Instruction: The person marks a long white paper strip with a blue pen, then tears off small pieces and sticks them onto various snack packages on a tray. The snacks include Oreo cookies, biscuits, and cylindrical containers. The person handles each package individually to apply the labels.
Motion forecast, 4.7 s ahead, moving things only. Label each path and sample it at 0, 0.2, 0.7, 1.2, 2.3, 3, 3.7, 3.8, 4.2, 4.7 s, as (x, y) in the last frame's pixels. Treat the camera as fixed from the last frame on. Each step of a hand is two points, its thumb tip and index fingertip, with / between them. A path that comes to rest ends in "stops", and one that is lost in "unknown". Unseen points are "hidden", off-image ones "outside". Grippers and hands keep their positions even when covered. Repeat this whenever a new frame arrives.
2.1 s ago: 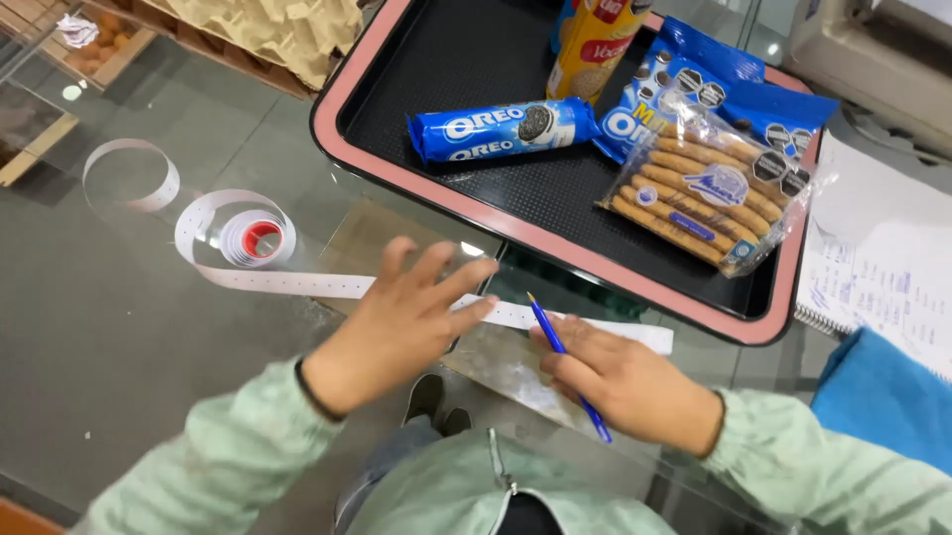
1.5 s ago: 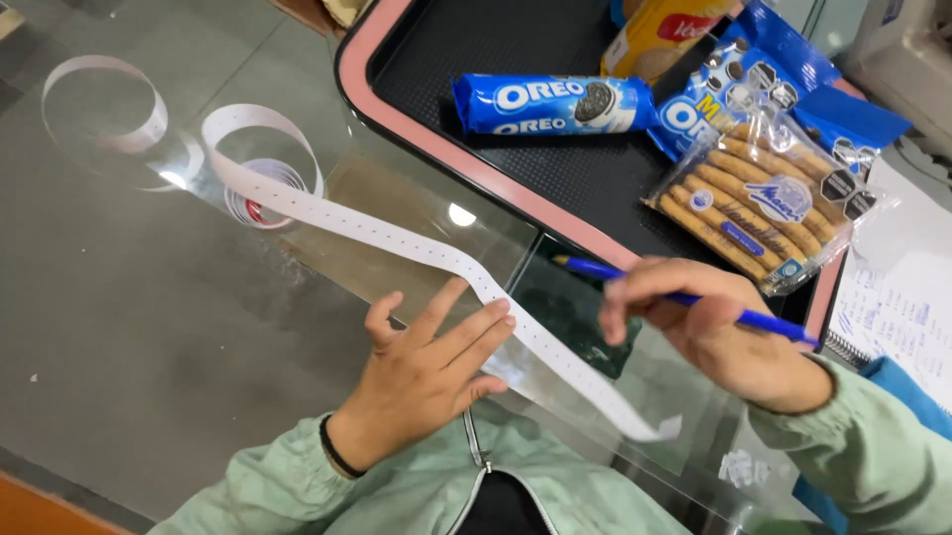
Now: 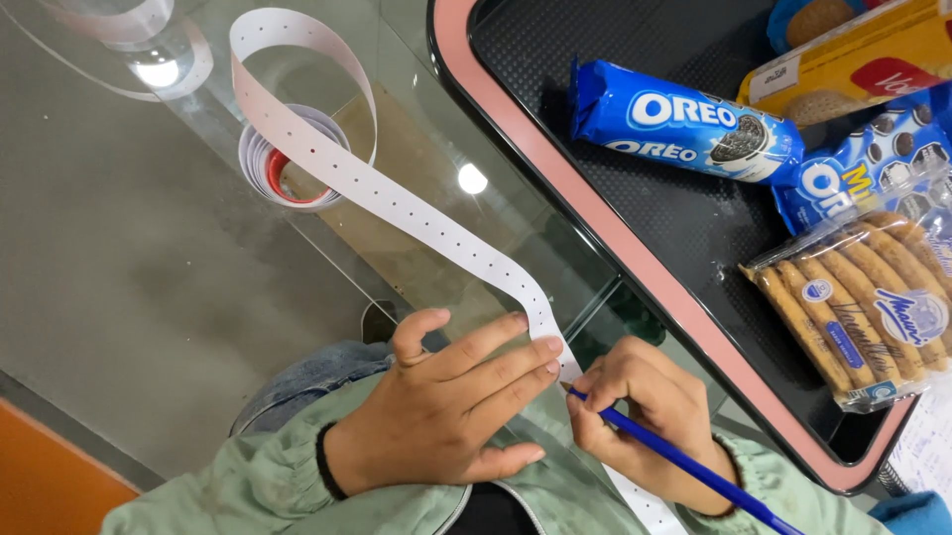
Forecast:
blue pen: (677, 458) (671, 458) (671, 458) (670, 457) (678, 457) (684, 448) (659, 448) stops
long white label strip unwinding from a roll: (454, 242) (455, 242) (456, 243) (456, 241) (468, 249) (472, 227) stops
left hand: (552, 445)/(547, 369) (550, 444)/(545, 368) (553, 440)/(548, 364) (553, 438)/(551, 365) (555, 430)/(551, 367) (554, 425)/(542, 365) stops

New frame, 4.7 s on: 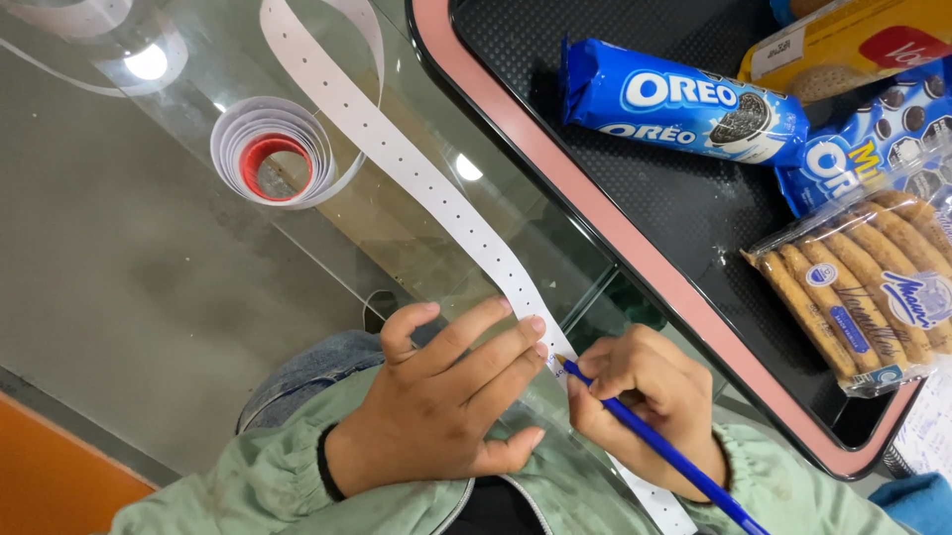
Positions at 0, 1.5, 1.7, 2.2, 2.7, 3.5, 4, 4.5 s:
right hand: (570, 383)/(601, 400) (555, 372)/(587, 389) (552, 373)/(583, 390) (555, 371)/(586, 392) (554, 371)/(584, 392) (560, 363)/(589, 387) stops

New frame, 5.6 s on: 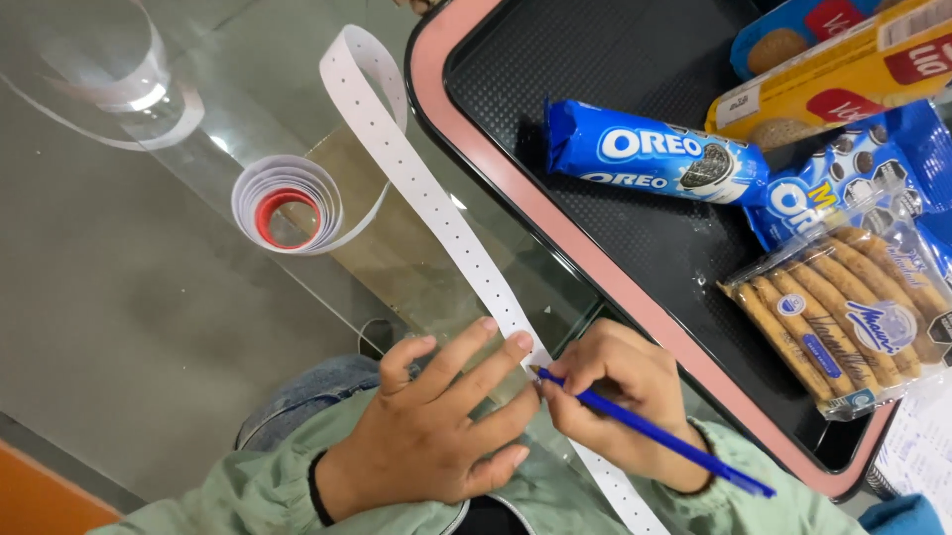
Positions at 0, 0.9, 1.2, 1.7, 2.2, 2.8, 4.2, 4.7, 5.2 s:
blue pen: (652, 431) (644, 447) (644, 450) (647, 450) (651, 447) (655, 424) (635, 439) stops

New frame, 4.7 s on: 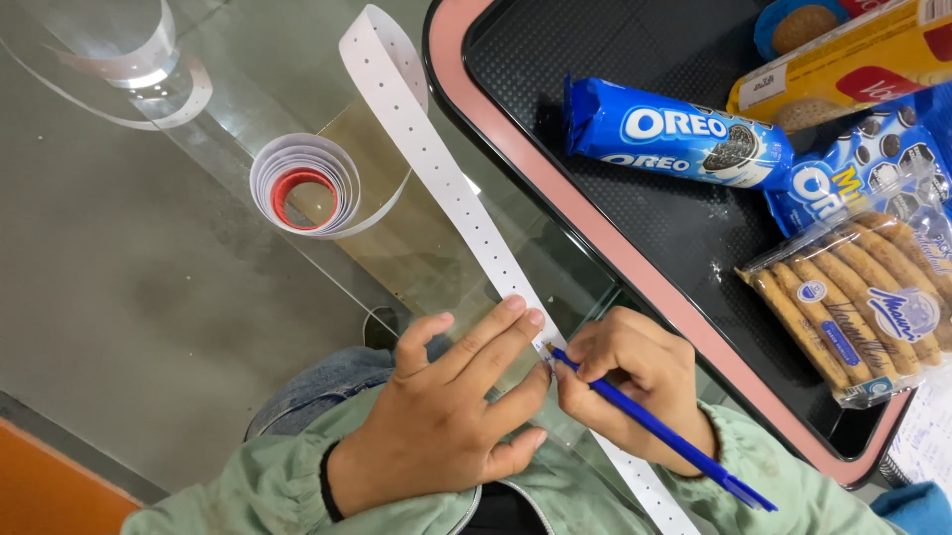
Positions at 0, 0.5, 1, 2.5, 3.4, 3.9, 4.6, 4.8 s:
blue pen: (660, 428) (663, 426) (665, 425) (646, 411) (648, 408) (649, 410) (664, 400) (644, 385)
left hand: (541, 416)/(537, 377) (541, 417)/(537, 378) (540, 420)/(536, 381) (537, 424)/(537, 380) (539, 421)/(532, 388) (539, 422)/(532, 389) (534, 429)/(536, 391) (535, 427)/(526, 397)
right hand: (556, 366)/(590, 381) (560, 359)/(592, 381) (561, 355)/(595, 377) (541, 353)/(573, 370) (545, 346)/(576, 366) (547, 344)/(579, 365) (552, 334)/(585, 353) (535, 333)/(570, 351)

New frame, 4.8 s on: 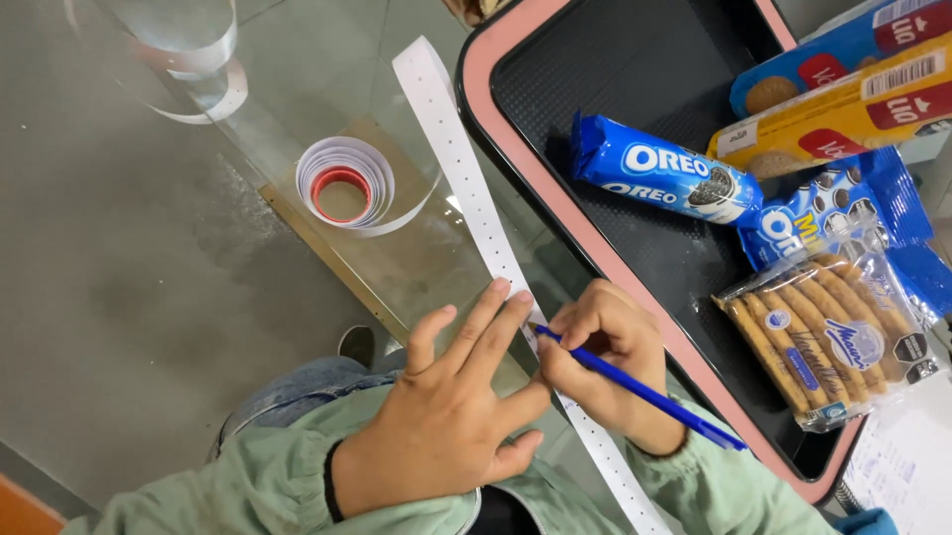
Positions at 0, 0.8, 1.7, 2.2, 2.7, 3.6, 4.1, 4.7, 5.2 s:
blue pen: (640, 386) (630, 390) (638, 391) (637, 390) (639, 393) (670, 419) (631, 376) (658, 403) (658, 403)
long white label strip unwinding from a roll: (488, 233) (490, 238) (488, 235) (485, 233) (487, 233) (493, 241) (462, 258) (479, 357) (475, 316)
left hand: (535, 426)/(531, 395) (534, 426)/(535, 391) (533, 427)/(535, 389) (533, 426)/(532, 393) (533, 427)/(532, 390) (540, 436)/(537, 394) (539, 444)/(546, 406) (576, 508)/(583, 509) (591, 491)/(607, 485)
right hand: (541, 337)/(573, 354) (533, 343)/(563, 360) (543, 337)/(572, 356) (540, 336)/(570, 355) (546, 336)/(575, 355) (587, 353)/(637, 344) (637, 438)/(652, 405) outside (588, 462)/(605, 466)

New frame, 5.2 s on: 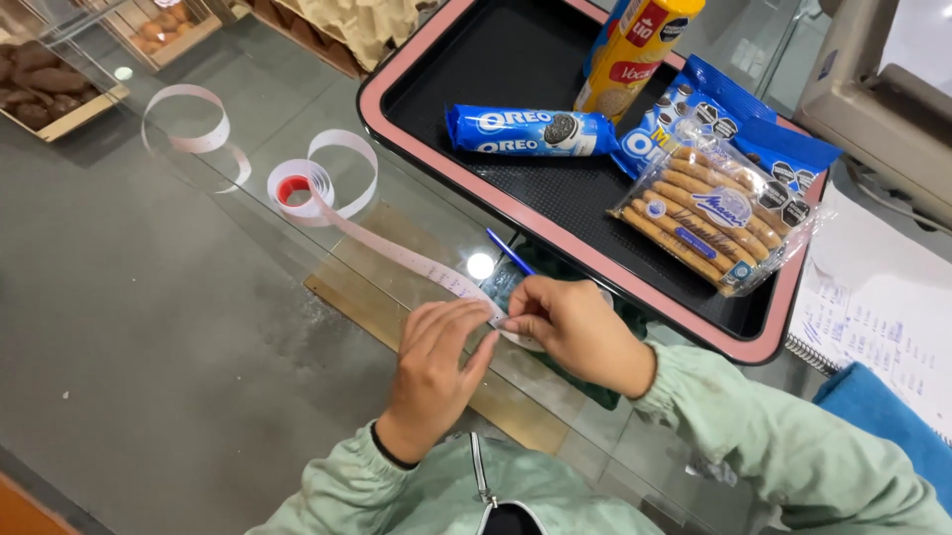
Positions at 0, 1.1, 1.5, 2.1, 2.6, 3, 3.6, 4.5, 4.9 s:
long white label strip unwinding from a roll: (424, 266) (431, 244) (417, 271) (433, 296) (466, 311) stops
clear pack of finger biscuits: (711, 214) (711, 214) (711, 214) (711, 214) (714, 212) (711, 230) (627, 183) (617, 104) (617, 104)
blue Mini Oreo bag: (782, 160) (782, 160) (782, 160) (782, 160) (782, 160) (782, 160) (791, 157) (610, 209) (603, 214)
small white label: hidden hidden hidden (615, 315) (724, 276) (842, 210) (930, 53) (672, 183) (647, 182)
left hand: (495, 331)/(492, 312) (491, 315)/(488, 319) (484, 303)/(474, 308) (644, 338)/(616, 343) (677, 173)/(648, 149) (703, 184)/(679, 150) (628, 152)/(604, 58) (642, 196)/(630, 153) (631, 208)/(627, 173)
right hand: (503, 324)/(515, 323) (503, 333)/(513, 308) (514, 329)/(519, 294) (618, 323)/(617, 338) (747, 287)/(731, 290) (812, 222)/(877, 190) (862, 126)/(939, 76) (682, 196)/(697, 185) (659, 186)/(676, 186)

